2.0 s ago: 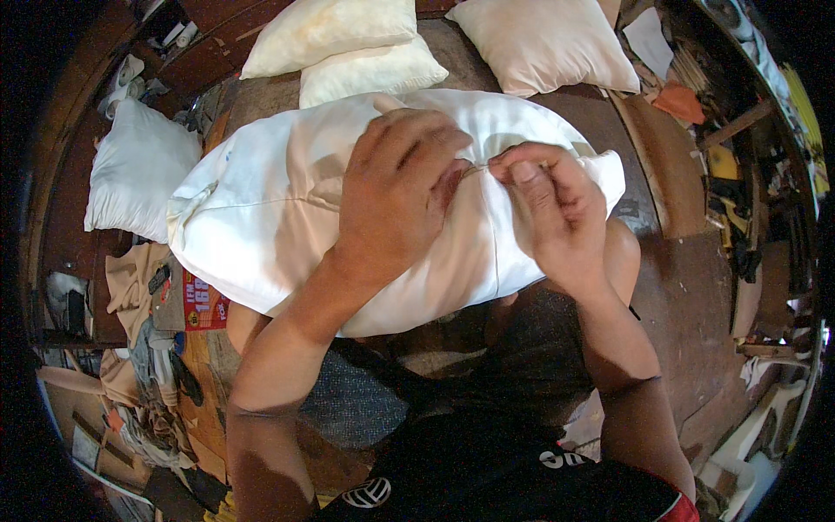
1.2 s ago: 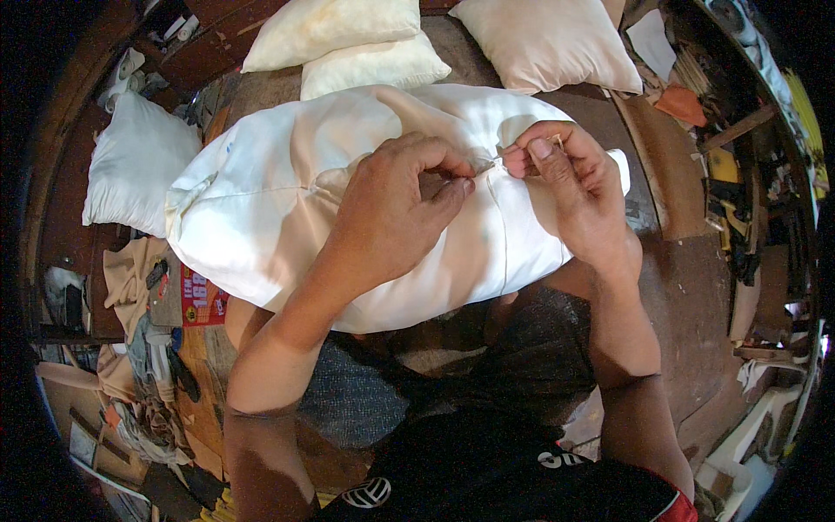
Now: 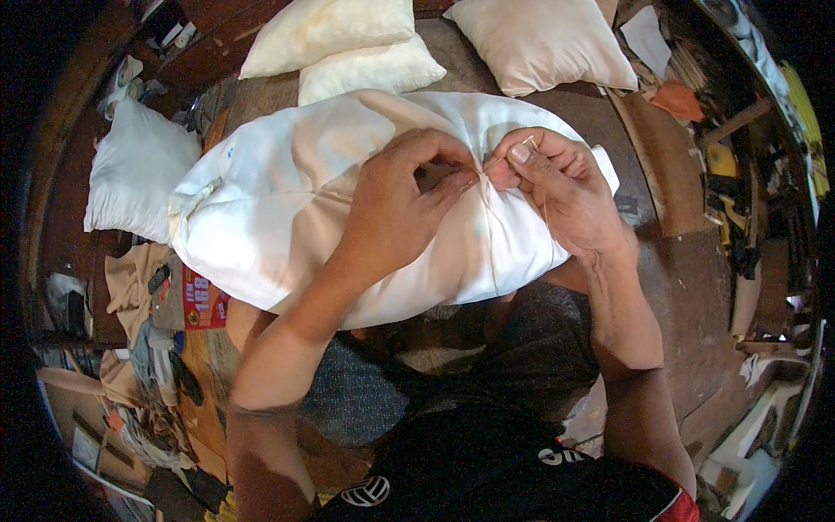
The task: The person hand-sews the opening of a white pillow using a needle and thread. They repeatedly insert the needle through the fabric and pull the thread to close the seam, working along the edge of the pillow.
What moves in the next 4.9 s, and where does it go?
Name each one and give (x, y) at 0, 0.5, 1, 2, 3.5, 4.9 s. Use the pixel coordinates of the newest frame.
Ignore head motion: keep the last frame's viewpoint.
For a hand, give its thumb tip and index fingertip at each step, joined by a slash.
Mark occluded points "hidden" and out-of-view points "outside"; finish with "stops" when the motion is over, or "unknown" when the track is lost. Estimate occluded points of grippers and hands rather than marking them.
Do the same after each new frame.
large white satin pillow: (391, 209) (404, 203) (390, 193) (420, 203) (393, 206) (390, 204)
curved needle with thread: (504, 155) (453, 159) (90, 302) (373, 352) (481, 148) (495, 146)
left hand: (466, 179)/(458, 169) (429, 178)/(429, 167) (101, 297)/(102, 293) (337, 366)/(316, 356) (436, 170)/(444, 153) (453, 197)/(436, 178)
right hand: (519, 145)/(495, 149) (536, 141)/(516, 135) (571, 155)/(564, 140) (484, 374)/(469, 290) (508, 158)/(496, 146) (521, 136)/(497, 137)

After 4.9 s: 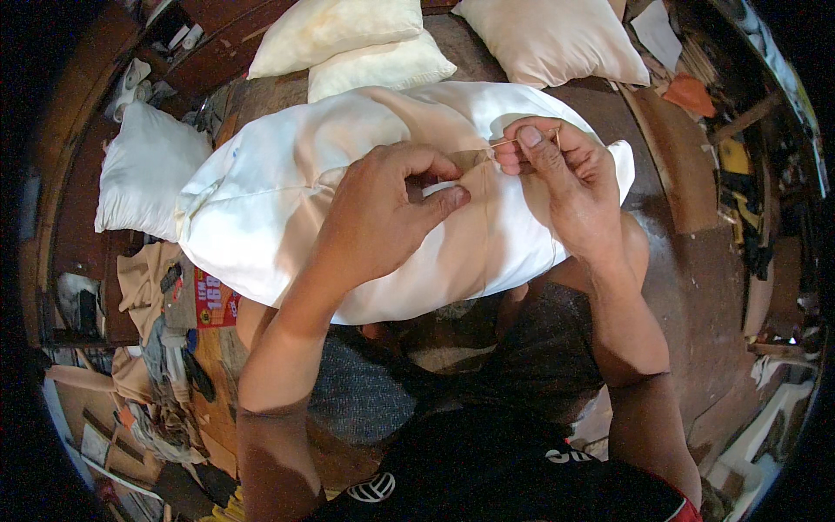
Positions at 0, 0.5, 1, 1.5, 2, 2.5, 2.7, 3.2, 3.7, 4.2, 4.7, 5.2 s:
large white satin pillow: (398, 202) (399, 203) (401, 203) (400, 204) (409, 197) (408, 188) (396, 188) (397, 185) (395, 188) (408, 196) (415, 194) (411, 187)
curved needle with thread: (504, 142) (499, 146) (496, 153) (486, 165) (492, 153) (277, 240) (103, 339) (118, 403) (273, 350) (211, 357) (220, 321) (258, 397)
left hand: (461, 195)/(444, 175) (455, 182)/(448, 170) (453, 176)/(451, 171) (454, 178)/(453, 169) (460, 174)/(458, 165) (258, 260)/(247, 251) (117, 383)/(116, 365) (131, 412)/(134, 403) (266, 350)/(258, 341) (171, 343)/(191, 341) (193, 308)/(212, 317) (235, 397)/(250, 361)
right hand: (530, 132)/(506, 133) (519, 132)/(496, 139) (517, 135)/(493, 145) (507, 149)/(486, 160) (526, 135)/(501, 129) (582, 147)/(575, 134) (587, 146)/(581, 131) (589, 142)/(583, 129) (601, 139)/(600, 130) (609, 152)/(607, 143) (619, 163)/(616, 147) (645, 154)/(643, 133)

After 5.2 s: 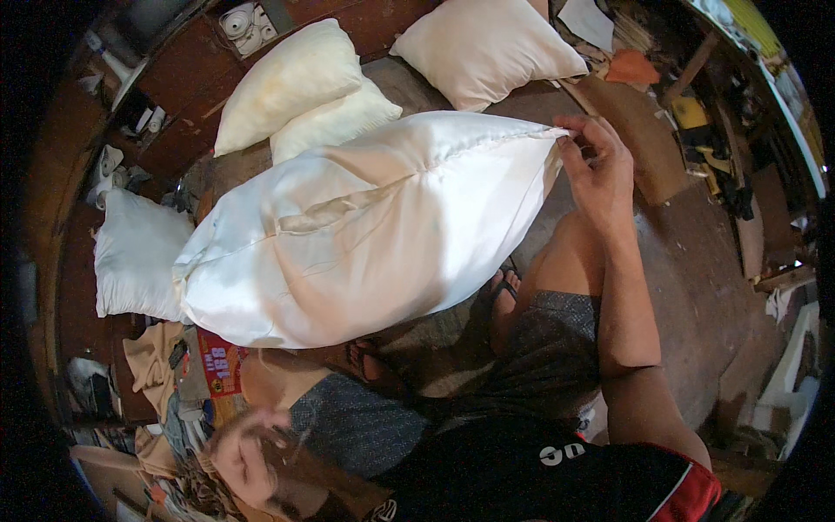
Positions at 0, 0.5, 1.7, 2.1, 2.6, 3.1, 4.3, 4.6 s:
large white satin pillow: (368, 231) (352, 274) (349, 235) (347, 238) (346, 237) (346, 239) stops
curved needle with thread: (267, 437) hidden (493, 155) (425, 145) (421, 156) (408, 170) (420, 162) (420, 166)
left hand: (246, 437)/(256, 407) (260, 382)/(270, 202) (390, 198)/(389, 179) (387, 203)/(384, 179) (383, 203)/(382, 182) (382, 205)/(380, 186) (384, 204)/(373, 195) (388, 223)/(384, 211)
right hand: (573, 141)/(565, 122) (376, 267)/(337, 230) (482, 180)/(455, 131) (453, 148)/(427, 142) (443, 155)/(430, 148) (428, 171)/(418, 164) (434, 152)/(421, 153) (432, 151)/(420, 156)

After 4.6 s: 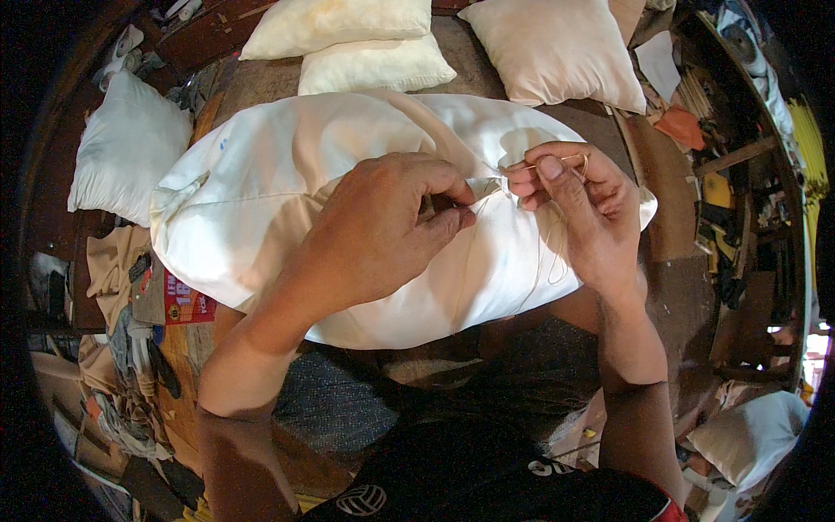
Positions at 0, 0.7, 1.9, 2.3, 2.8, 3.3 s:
large white satin pillow: (389, 219) (386, 221) (389, 223) (386, 225) (391, 223) (408, 218)
curved needle with thread: (522, 168) (511, 179) (513, 187) (509, 190) (503, 188) (369, 204)
left hand: (458, 217)/(454, 198) (459, 212)/(451, 197) (476, 205)/(470, 195) (472, 206)/(467, 198) (464, 213)/(462, 196) (337, 186)/(344, 178)
right hand: (546, 161)/(524, 156) (536, 167)/(515, 170) (539, 164)/(512, 172) (529, 175)/(505, 179) (531, 169)/(506, 167) (572, 190)/(555, 168)

